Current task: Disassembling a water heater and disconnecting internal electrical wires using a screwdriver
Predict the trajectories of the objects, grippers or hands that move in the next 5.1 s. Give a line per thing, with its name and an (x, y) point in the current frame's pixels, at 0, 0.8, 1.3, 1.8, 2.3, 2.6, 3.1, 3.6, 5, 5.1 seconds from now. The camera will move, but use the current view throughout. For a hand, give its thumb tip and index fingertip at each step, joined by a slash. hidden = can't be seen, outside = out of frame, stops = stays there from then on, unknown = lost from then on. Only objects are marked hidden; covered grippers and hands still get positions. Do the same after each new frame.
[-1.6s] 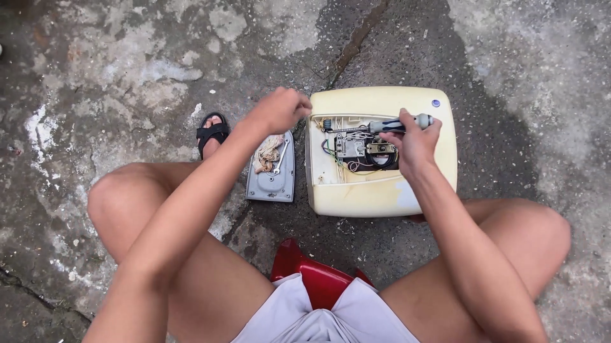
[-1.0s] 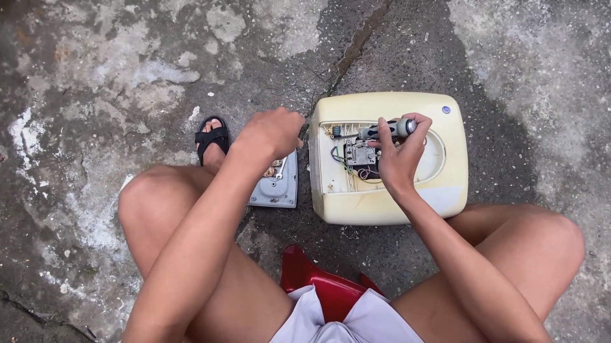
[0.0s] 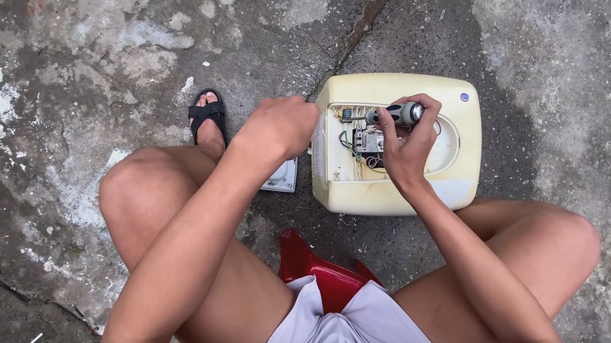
gray and black screwdriver: (390, 115) (363, 115) (352, 112) (352, 111) (352, 109) (352, 108) (359, 98) (357, 104) (360, 105) (358, 113)
left hand: (308, 135)/(301, 129) (314, 139)/(303, 131) (317, 141)/(306, 134) (324, 140)/(314, 133) (322, 126)/(310, 121) (303, 110)/(291, 107) (396, 93)/(395, 42) (372, 112)/(378, 98) (366, 122)/(375, 93) (362, 130)/(376, 110)
right hand: (386, 108)/(411, 101) (349, 111)/(368, 107) (344, 112)/(355, 107) (346, 115)/(352, 108) (347, 117)/(346, 112) (334, 105)/(358, 102) (341, 111)/(356, 102) (346, 109)/(358, 109) (348, 118)/(360, 109) (349, 124)/(353, 115)

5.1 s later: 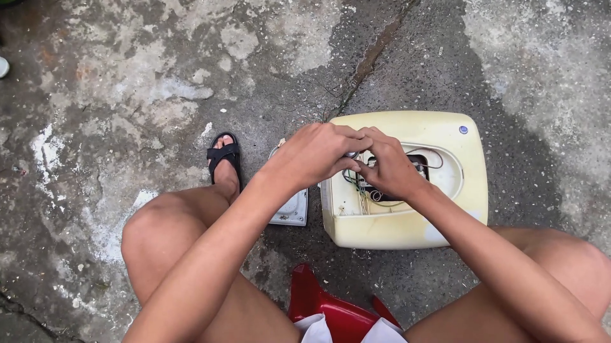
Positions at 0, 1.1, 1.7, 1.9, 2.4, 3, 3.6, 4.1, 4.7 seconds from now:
gray and black screwdriver: (354, 152) (363, 142) (364, 149) (367, 153) (365, 148) (348, 142) (362, 147) (364, 144) (358, 144)
left hand: (358, 168)/(369, 149) (361, 156)/(358, 133) (372, 167)/(358, 139) (350, 137)/(344, 146) (339, 148)/(354, 155) (354, 143)/(361, 143) (354, 147)/(361, 146) (347, 150)/(357, 150) (334, 158)/(343, 162)
right hand: (349, 161)/(351, 153) (351, 154)/(355, 148) (358, 161)/(365, 154) (357, 165)/(362, 153) (344, 145)/(360, 142) (344, 141)/(358, 142) (354, 143)/(369, 146) (351, 156)/(352, 139) (348, 147)/(360, 139)

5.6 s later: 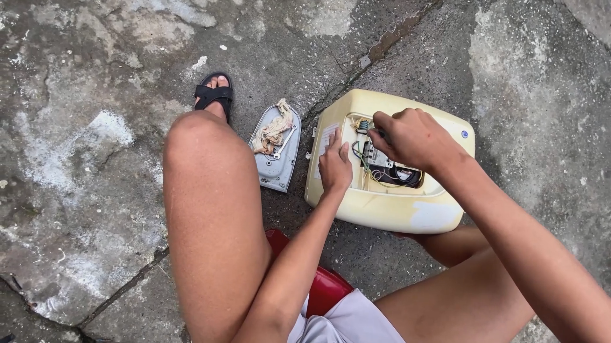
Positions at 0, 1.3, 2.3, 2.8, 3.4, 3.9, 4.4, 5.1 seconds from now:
gray and black screwdriver: (378, 132) (380, 135) (379, 139) (394, 132) (381, 136) (380, 137) (375, 135) (377, 132)
right hand: (375, 133)/(384, 131) (381, 144)/(385, 133) (387, 152)/(380, 143) (404, 119)/(399, 130) (385, 142)/(378, 133) (381, 146)/(375, 135) (390, 149)/(383, 145) (371, 127)/(392, 139)

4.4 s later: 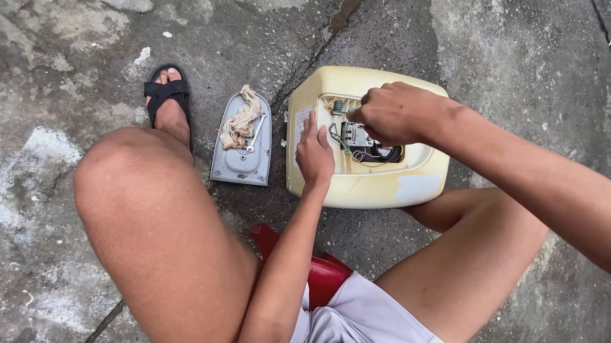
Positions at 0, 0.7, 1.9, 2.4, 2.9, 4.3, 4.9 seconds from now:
gray and black screwdriver: (353, 115) (355, 111) (371, 124) (368, 113) (384, 117) (370, 111) (366, 117)
left hand: (322, 128)/(312, 113) (321, 128)/(310, 112) (322, 132)/(309, 116) (357, 136)/(345, 106) (444, 153)/(419, 80) (396, 122)/(382, 102) (379, 132)/(386, 106)
right hand: (372, 128)/(363, 124) (349, 107)/(371, 117) (351, 126)/(366, 107) (347, 118)/(375, 112) (349, 126)/(373, 118) (364, 119)/(361, 101) (356, 131)/(361, 111)

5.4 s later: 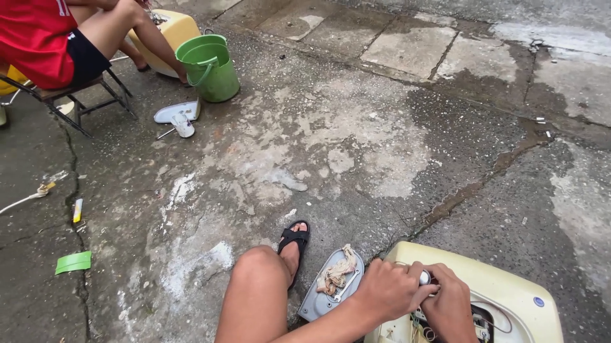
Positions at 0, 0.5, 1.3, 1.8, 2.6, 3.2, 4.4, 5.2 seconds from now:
gray and black screwdriver: (424, 278) (401, 294) (413, 286) (414, 289) (410, 285) (422, 288) (416, 284) (414, 281)
left hand: (438, 287)/(415, 270) (412, 305)/(431, 280) (417, 296)/(419, 281) (413, 298)/(414, 288) (417, 298)/(419, 287) (425, 300)/(437, 288) (418, 301)/(432, 282) (418, 298)/(427, 273)
right hand: (433, 294)/(417, 271) (416, 305)/(404, 277) (411, 297)/(417, 277) (418, 297)/(421, 286) (416, 294)/(419, 284) (432, 299)/(431, 292) (408, 290)/(421, 274) (411, 291)/(418, 280)

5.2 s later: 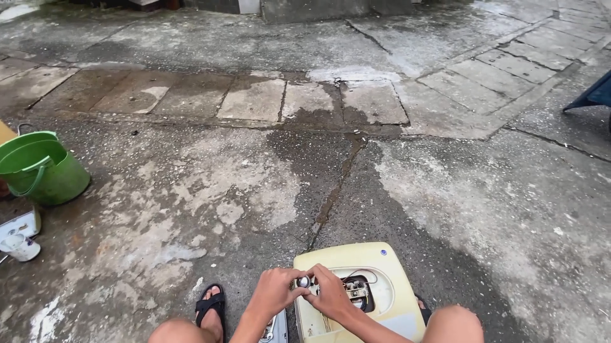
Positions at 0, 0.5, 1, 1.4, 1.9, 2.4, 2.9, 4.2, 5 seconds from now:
left hand: (309, 292)/(309, 272) (310, 292)/(308, 275) (307, 289)/(308, 274) (316, 280)/(304, 277) (302, 285)/(305, 269) (317, 278)/(301, 276) (308, 283)/(315, 268) (306, 286)/(300, 283) (315, 282)/(297, 278)
right hand: (305, 290)/(306, 280) (306, 290)/(308, 283) (301, 288)/(296, 275) (312, 285)/(308, 276) (305, 283)/(301, 271) (317, 287)/(310, 268) (310, 286)/(308, 249) (306, 285)/(303, 275) (315, 282)/(312, 278)

